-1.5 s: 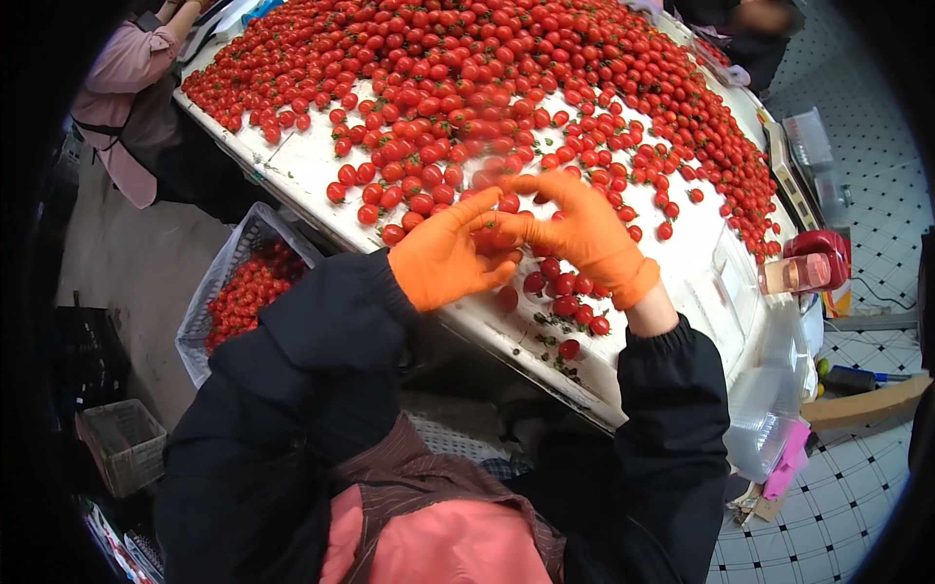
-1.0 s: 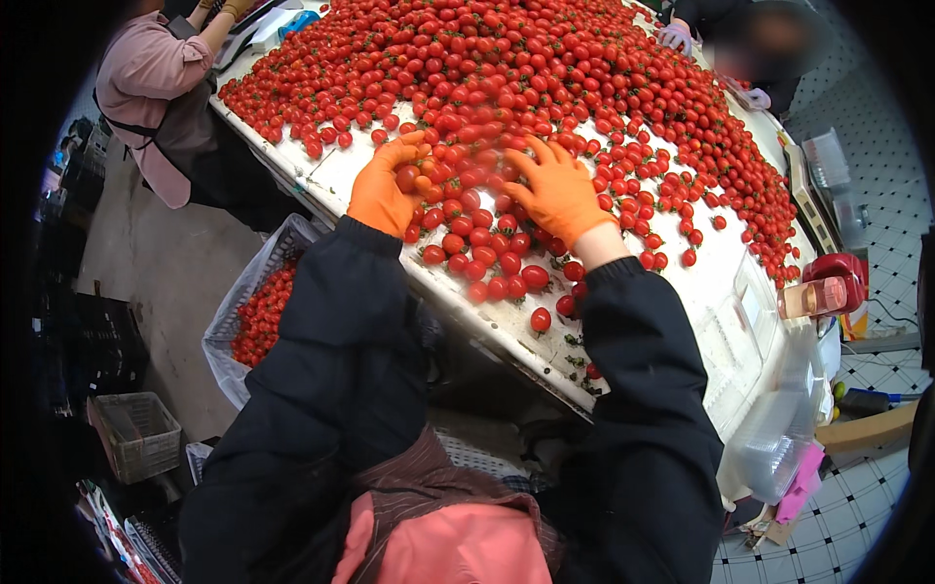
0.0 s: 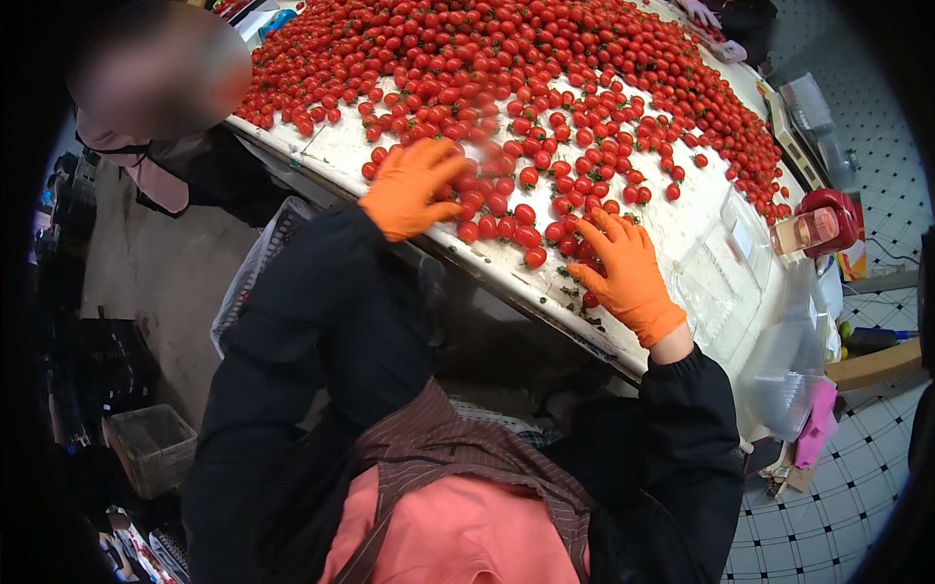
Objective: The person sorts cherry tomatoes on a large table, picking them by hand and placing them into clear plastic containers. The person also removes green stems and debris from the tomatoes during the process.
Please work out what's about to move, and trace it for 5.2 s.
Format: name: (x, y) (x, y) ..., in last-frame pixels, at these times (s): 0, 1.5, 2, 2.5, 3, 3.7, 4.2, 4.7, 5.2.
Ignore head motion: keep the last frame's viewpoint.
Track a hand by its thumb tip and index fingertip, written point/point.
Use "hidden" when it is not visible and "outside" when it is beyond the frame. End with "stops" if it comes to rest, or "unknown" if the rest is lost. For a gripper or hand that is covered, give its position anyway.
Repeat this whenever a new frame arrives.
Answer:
handful of cherry tomatoes: hidden hidden hidden (556, 228) (579, 237) hidden hidden hidden hidden
cherry tomato: hidden hidden hidden hidden hidden hidden hidden (515, 178) (467, 190)
left hand: (453, 205)/(469, 164) (297, 235)/(284, 217) (481, 189)/(484, 179) (512, 242)/(537, 190) (555, 236)/(579, 224) (295, 218)/(284, 211) (538, 234)/(549, 216) (529, 178)/(535, 170) (484, 166)/(491, 167)
right hand: (575, 270)/(582, 224) (648, 217)/(655, 190) (627, 242)/(635, 216) (584, 258)/(601, 209) (577, 255)/(587, 220) (600, 261)/(608, 231) (582, 254)/(591, 243) (653, 225)/(656, 209) (597, 251)/(604, 241)

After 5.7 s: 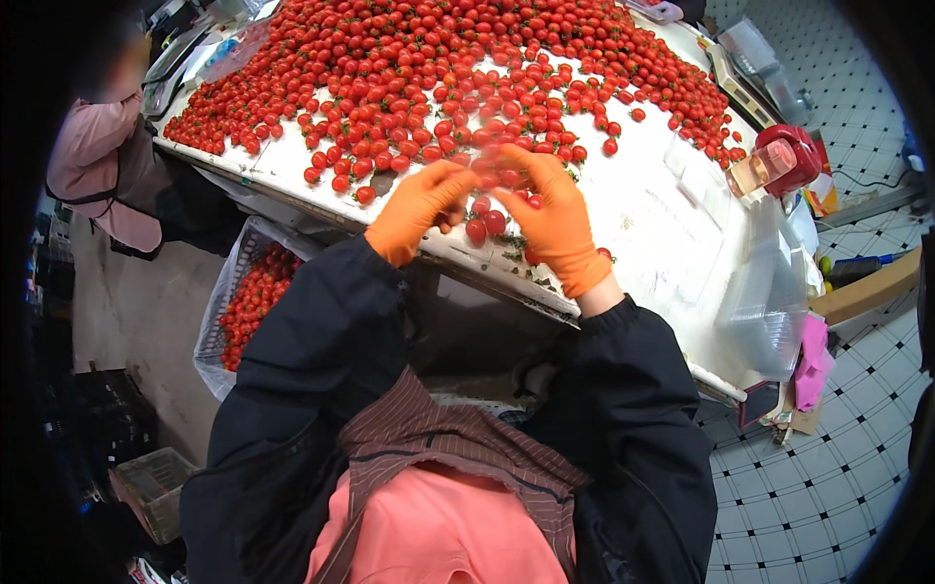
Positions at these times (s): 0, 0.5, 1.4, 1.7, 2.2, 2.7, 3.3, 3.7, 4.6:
cherry tomato: (446, 216) (257, 194) hidden hidden hidden hidden hidden hidden hidden
handful of cherry tomatoes: hidden hidden hidden hidden (508, 193) (507, 184) (671, 211) hidden hidden
left hand: (465, 172)/(474, 184) (244, 172)/(250, 164) (239, 241)/(231, 228) (322, 220)/(315, 187) (467, 224)/(483, 151) (498, 197)/(509, 157) (675, 224)/(677, 200) (520, 160)/(530, 126) (437, 211)/(438, 162)
right hand: (497, 195)/(507, 152) (509, 179)/(520, 169) (502, 188)/(502, 157) (603, 239)/(597, 220) (541, 224)/(541, 171) (514, 202)/(508, 161) (678, 219)/(669, 193) (625, 171)/(633, 143) (563, 208)/(562, 170)

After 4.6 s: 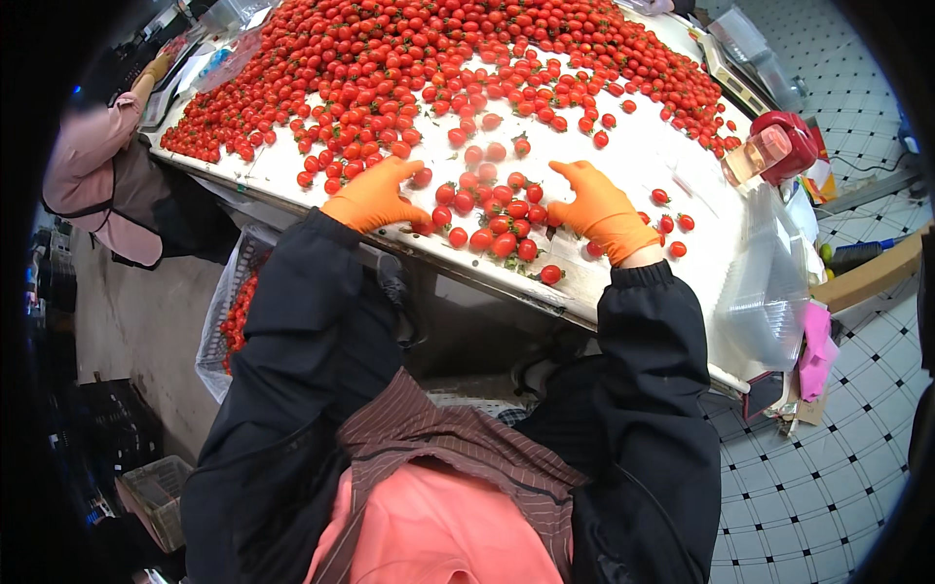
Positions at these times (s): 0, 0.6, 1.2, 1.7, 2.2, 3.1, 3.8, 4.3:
handful of cherry tomatoes: (489, 197) (492, 187) (484, 170) (521, 152) (667, 228) hidden hidden hidden
handful of cherry tomatoes: hidden (503, 239) (503, 239) (503, 239) (503, 239) (512, 228) (513, 214) (513, 206)
left hand: (427, 211)/(426, 163) (492, 214)/(512, 155) (493, 177)/(500, 142) (551, 156)/(546, 125) (622, 178)/(622, 159) (504, 263)/(512, 195) (515, 250)/(521, 180) (514, 204)/(521, 172)
right hand: (551, 201)/(549, 164) (506, 209)/(500, 158) (494, 163)/(487, 147) (551, 134)/(544, 132) (668, 196)/(669, 188) (519, 248)/(519, 198) (521, 218)/(520, 186) (533, 188)/(526, 173)

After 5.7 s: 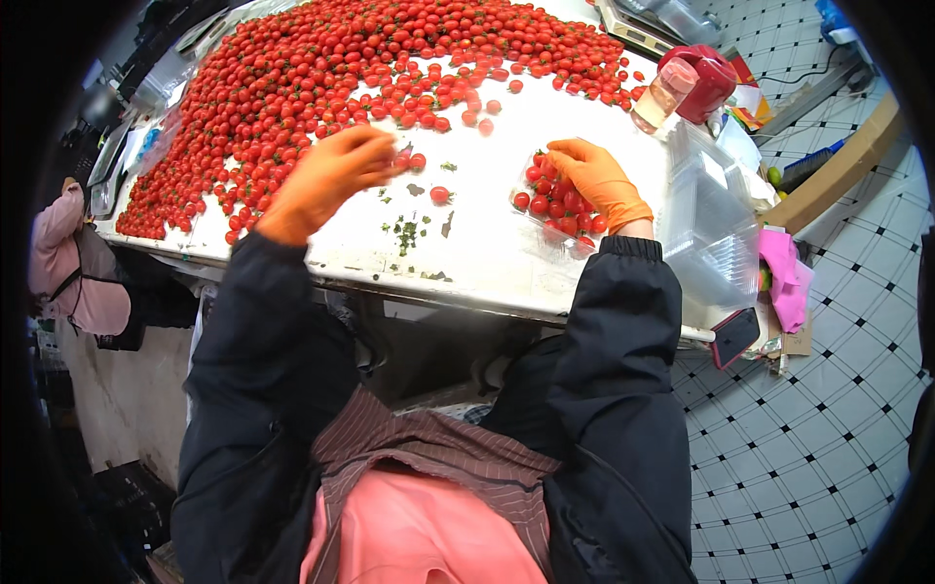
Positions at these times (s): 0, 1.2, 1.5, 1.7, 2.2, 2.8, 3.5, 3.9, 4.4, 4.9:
handful of cherry tomatoes: hidden hidden hidden hidden (333, 214) (333, 214) (358, 199) (370, 180) (562, 158) hidden
left hand: (383, 140)/(396, 142) (378, 188)/(365, 137) (384, 245)/(393, 187) (292, 212)/(286, 184) (353, 232)/(334, 183) (322, 222)/(317, 189) (390, 229)/(404, 165) (399, 210)/(405, 156) (553, 181)/(555, 118) (386, 251)/(378, 199)
right hand: (557, 151)/(555, 141) (442, 170)/(454, 142) (394, 199)/(402, 153) (377, 238)/(367, 201) (398, 218)/(404, 171) (443, 211)/(441, 167) (411, 226)/(402, 172) (398, 207)/(399, 163) (575, 168)/(566, 126) (468, 222)/(450, 176)

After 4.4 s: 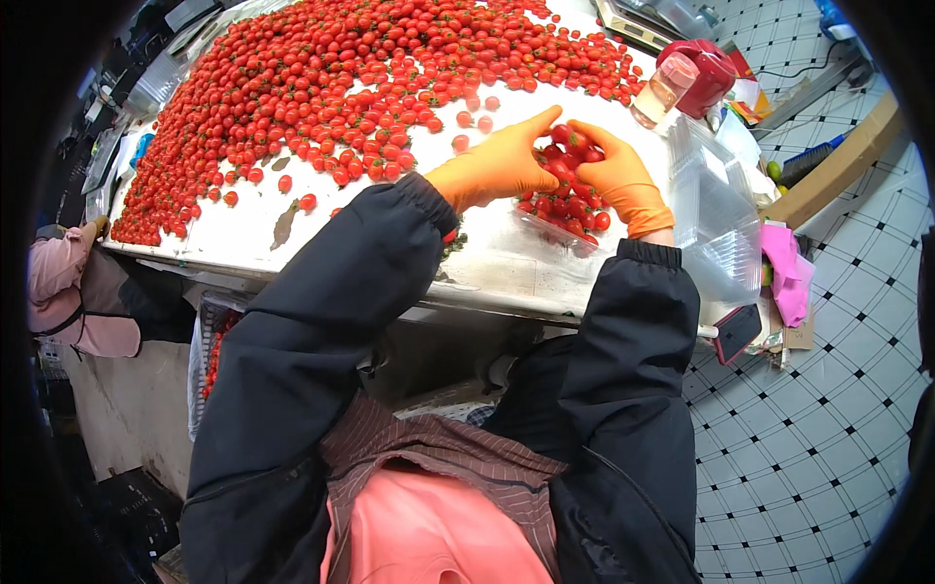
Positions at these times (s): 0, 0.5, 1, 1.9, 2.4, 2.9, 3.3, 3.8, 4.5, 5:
clear plastic clamshell container: (567, 197) (567, 197) (567, 197) (567, 197) (567, 197) (583, 187) (588, 187) (591, 189) (569, 185) (575, 179)
handful of cherry tomatoes: (412, 252) (412, 252) (430, 240) (409, 223) (561, 171) hidden hidden hidden hidden hidden
left hand: (555, 179)/(555, 114) (386, 253)/(376, 200) (424, 272)/(421, 211) (410, 201)/(420, 191) (572, 143)/(566, 132) (536, 193)/(538, 185) (543, 198)/(545, 189) (552, 193)/(561, 182) (206, 293)/(208, 291) (298, 207)/(284, 170)
right hand: (576, 165)/(566, 123) (469, 221)/(450, 175) (445, 255)/(427, 216) (420, 207)/(416, 198) (570, 134)/(567, 129) (610, 137)/(613, 134) (611, 137)/(613, 137) (610, 141)/(610, 141) (562, 142)/(563, 137) (452, 168)/(457, 136)

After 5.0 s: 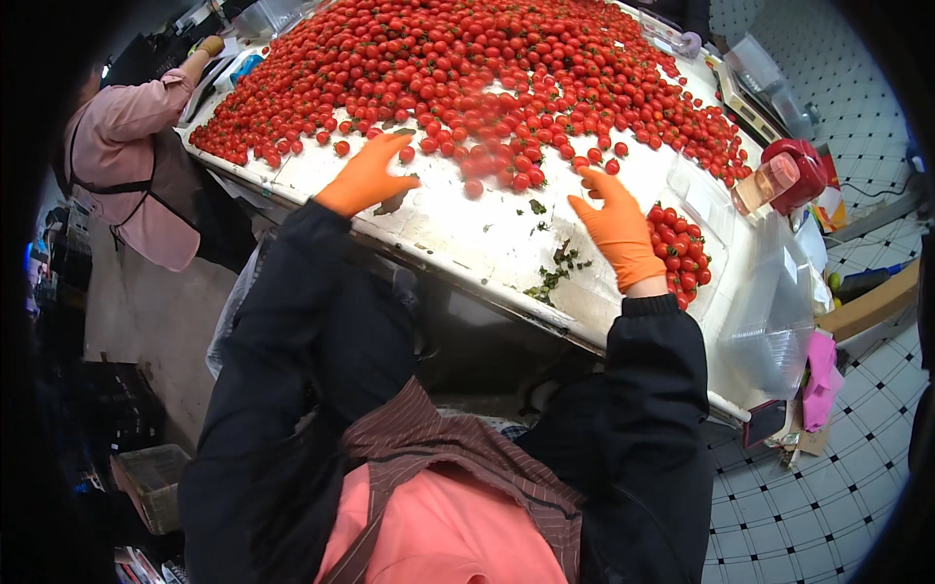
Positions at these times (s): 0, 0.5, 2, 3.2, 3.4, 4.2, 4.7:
clear plastic clamshell container: (679, 238) (679, 238) (679, 238) (651, 225) (604, 194) (323, 110) (330, 100)
handful of cherry tomatoes: (494, 169) (498, 179) (676, 240) hidden hidden hidden hidden
left hand: (411, 184)/(405, 143) (482, 213)/(491, 148) (654, 237)/(667, 226) (302, 280)/(296, 268) (323, 245)/(320, 228) (280, 179)/(270, 174) (277, 180)/(274, 178)
right hand: (575, 200)/(586, 171) (503, 210)/(517, 154) (694, 242)/(691, 219) (698, 251)/(697, 227) (655, 222)/(656, 194) (379, 137)/(398, 117) (769, 294)/(764, 312)

